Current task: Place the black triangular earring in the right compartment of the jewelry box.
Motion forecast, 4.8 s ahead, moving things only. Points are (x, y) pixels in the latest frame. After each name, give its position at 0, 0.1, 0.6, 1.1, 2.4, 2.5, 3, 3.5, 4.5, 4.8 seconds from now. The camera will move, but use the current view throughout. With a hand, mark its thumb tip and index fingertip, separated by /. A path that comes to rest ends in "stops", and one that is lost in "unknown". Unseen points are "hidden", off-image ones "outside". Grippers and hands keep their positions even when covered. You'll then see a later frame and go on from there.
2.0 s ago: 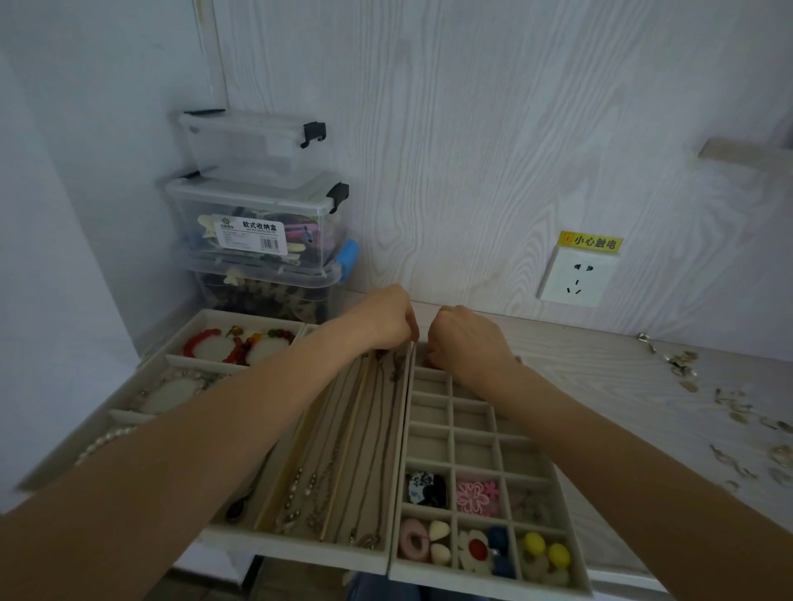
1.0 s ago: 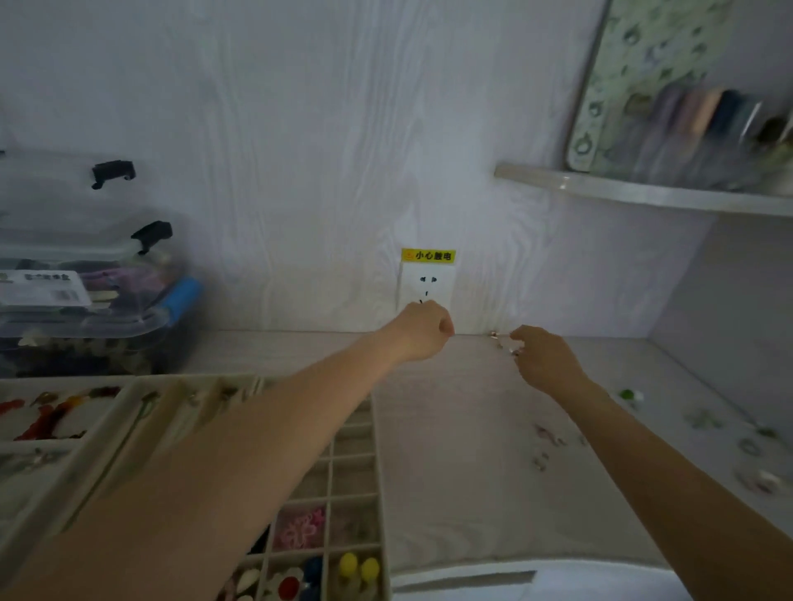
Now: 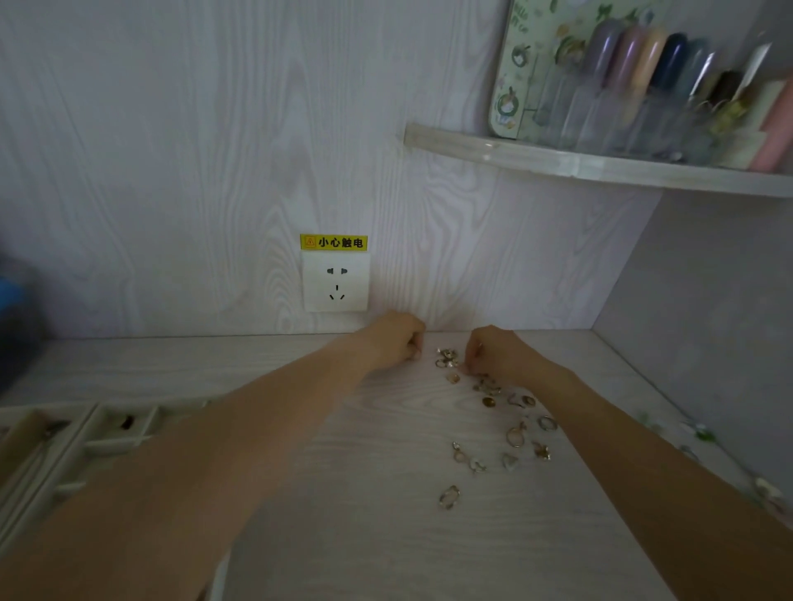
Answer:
black ring-shaped earring: (414, 340) (412, 343) (395, 340) (370, 335) (76, 441) (81, 449) (114, 453) (108, 465) hidden hidden
black triangular earring with light rim: (468, 368) (471, 370) (453, 380) (399, 358) (125, 434) (146, 431) hidden hidden hidden (170, 429)
left hand: (415, 353)/(414, 354) (413, 355)/(415, 360) (420, 356)/(418, 359) (369, 350)/(382, 324) (66, 442)/(82, 424) (77, 445)/(90, 431) (115, 436)/(98, 421) (101, 418)/(93, 415) (112, 458)/(117, 447) (107, 460)/(110, 451)
right hand: (459, 370)/(469, 368) (462, 370)/(470, 368) (455, 378)/(453, 376) (411, 360)/(391, 347) (113, 426)/(124, 424) (142, 425)/(147, 422) (166, 424)/(180, 420) (164, 422)/(185, 415) (172, 409)/(185, 410) (181, 422)/(154, 425)

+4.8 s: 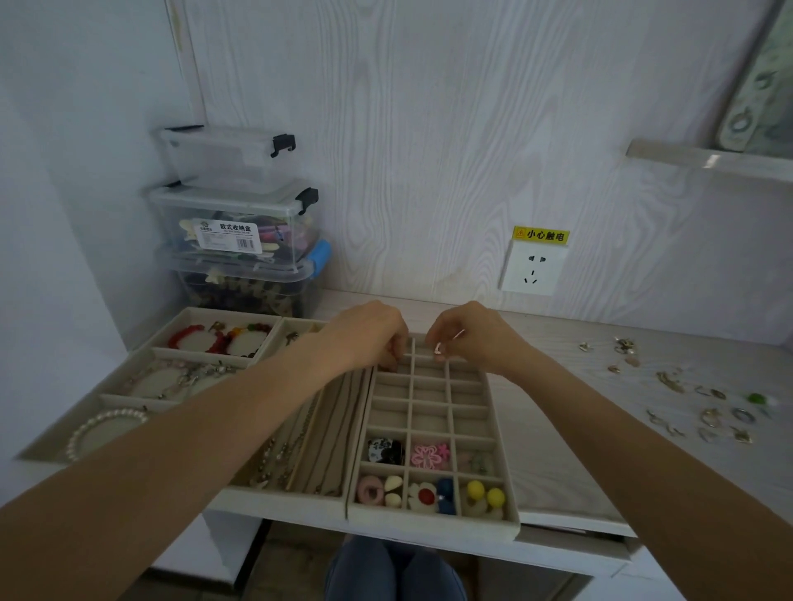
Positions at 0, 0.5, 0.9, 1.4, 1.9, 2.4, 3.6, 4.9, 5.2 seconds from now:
black triangular earring with light rim: (439, 349) (432, 356) (431, 370) (428, 368) (426, 369) (429, 369) (427, 368) hidden hidden
left hand: (401, 361)/(400, 357) (411, 341)/(415, 333) (404, 334)/(411, 331) (402, 331)/(410, 334) (402, 334)/(410, 334) (400, 334)/(409, 335) (410, 336)/(413, 339) (405, 340)/(412, 338) (399, 338)/(408, 340)
right hand: (446, 346)/(429, 345) (434, 352)/(431, 350) (432, 363)/(426, 366) (430, 362)/(422, 366) (430, 360)/(422, 365) (433, 352)/(427, 355) (433, 357)/(424, 365) (422, 360)/(417, 354) (428, 347)/(406, 335)

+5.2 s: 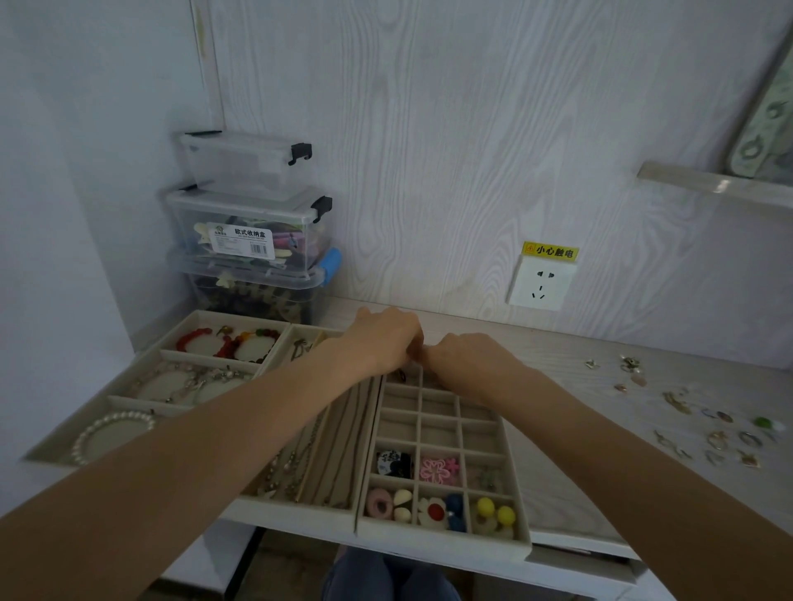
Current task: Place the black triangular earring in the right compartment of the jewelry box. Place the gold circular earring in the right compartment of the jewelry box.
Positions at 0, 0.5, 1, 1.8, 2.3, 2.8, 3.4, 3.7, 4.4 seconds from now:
left hand: (408, 349)/(416, 352) (410, 350)/(419, 345) (410, 349)/(420, 346) (419, 356)/(424, 347) (412, 357)/(426, 349) (465, 346)/(470, 335) (589, 362)/(601, 344) (590, 362)/(596, 357) (586, 363)/(591, 364)
right hand: (437, 359)/(415, 346) (433, 369)/(423, 372) (447, 354)/(444, 356) (438, 363)/(444, 356) (437, 364)/(440, 357) (508, 331)/(505, 325) (672, 364)/(650, 340) (632, 359)/(616, 354) (630, 379)/(620, 355)

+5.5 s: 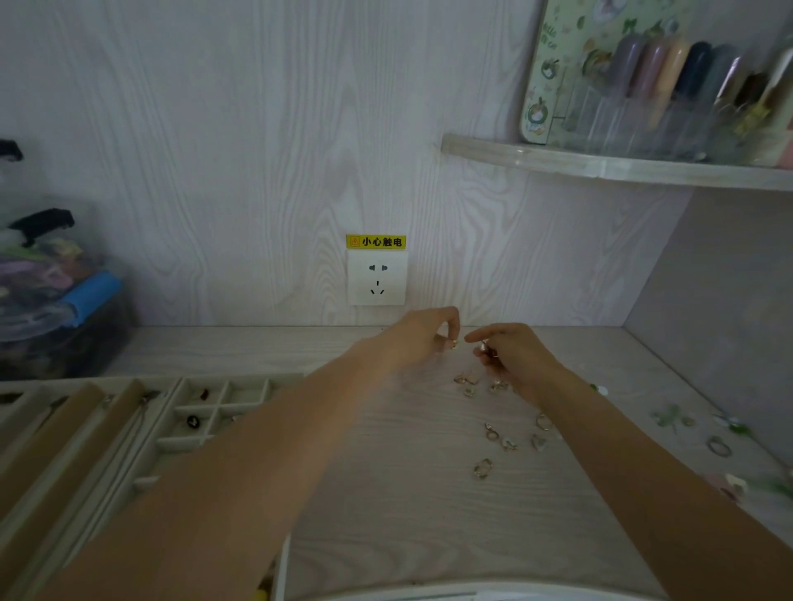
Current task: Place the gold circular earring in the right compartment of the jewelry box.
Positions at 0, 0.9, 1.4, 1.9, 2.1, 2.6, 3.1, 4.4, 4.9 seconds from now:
small gold circular earring: (451, 343) (333, 366) (213, 386) (160, 408) (144, 414) (148, 405) (186, 368) (248, 391) (241, 396)
gold circular earring with dark bead: (488, 352) (351, 369) (245, 383) (223, 417) (209, 420) (227, 396) (242, 375) hidden hidden
left hand: (449, 341)/(452, 341) (348, 351)/(337, 352) (233, 368)/(231, 363) (182, 408)/(181, 394) (170, 411)/(167, 400) (169, 401)/(174, 374) (204, 371)/(196, 350) (213, 356)/(222, 355) (207, 359)/(216, 357)
right hand: (494, 349)/(465, 344) (340, 351)/(332, 361) (231, 380)/(215, 379) (189, 398)/(183, 400) (174, 409)/(170, 412) (182, 401)/(177, 398) (213, 367)/(206, 364) (251, 371)/(256, 372) (252, 376)/(253, 382)

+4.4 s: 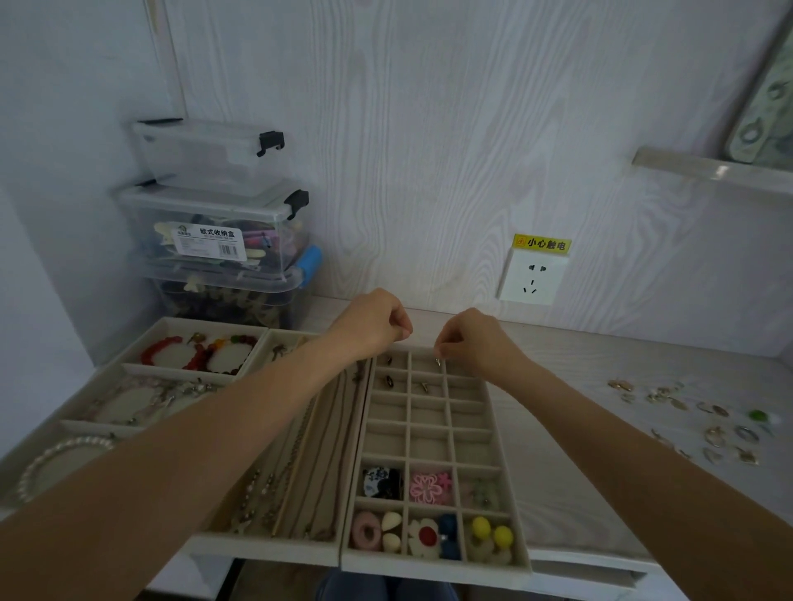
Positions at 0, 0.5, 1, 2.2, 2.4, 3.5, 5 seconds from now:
gold circular earring with dark bead: hidden hidden hidden hidden hidden (443, 341) (417, 310)
left hand: (410, 327)/(412, 328) (406, 330)/(408, 329) (386, 334)/(399, 330) (389, 340)/(396, 336) (390, 340)/(396, 337) (436, 333)/(441, 334) (409, 314)/(420, 308)
right hand: (434, 346)/(434, 347) (429, 350)/(429, 356) (429, 353)/(430, 358) (433, 354)/(437, 359) (431, 355)/(434, 361) (442, 350)/(409, 340) (428, 332)/(407, 332)

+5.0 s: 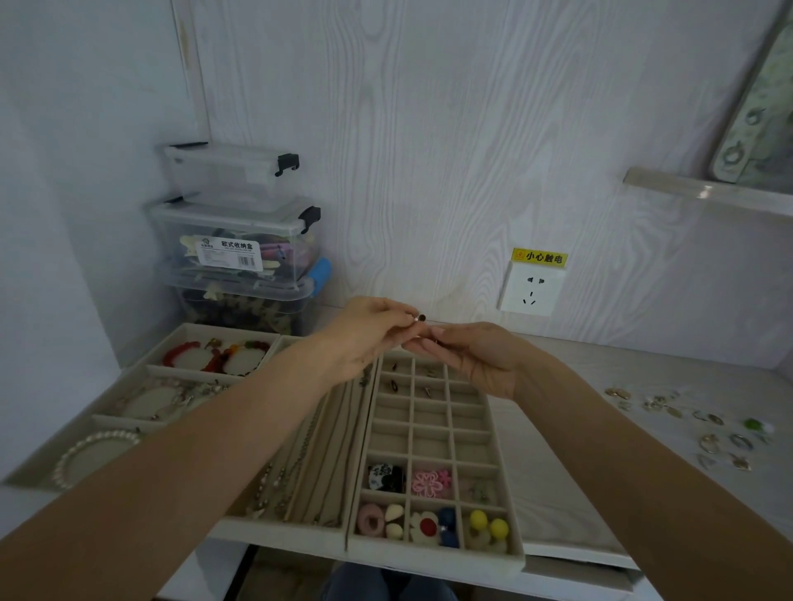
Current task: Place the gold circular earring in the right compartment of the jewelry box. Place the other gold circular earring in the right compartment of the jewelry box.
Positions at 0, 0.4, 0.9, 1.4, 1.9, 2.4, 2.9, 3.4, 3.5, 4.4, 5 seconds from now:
gold circular earring with dark bead: (420, 317) (414, 321) (407, 325) (401, 328) (398, 332) (398, 351) (396, 367) (396, 367) (396, 366) (396, 367) hidden
left hand: (413, 321)/(422, 316) (394, 312)/(397, 315) (416, 329)/(416, 328) (407, 329)/(407, 326) (395, 327)/(398, 330) (389, 337)/(387, 335) (390, 335)/(385, 331) (385, 338)/(380, 328) (386, 337)/(380, 328) (384, 348)/(383, 338) (388, 343)/(382, 335)
right hand: (430, 338)/(410, 338) (416, 335)/(406, 335) (412, 331)/(396, 322) (401, 338)/(400, 331) (392, 338)/(390, 326) (393, 349)/(396, 345) (392, 368)/(399, 365) (394, 369)/(404, 351) (391, 371)/(403, 355) (402, 367)/(404, 359) (398, 366)/(401, 356)

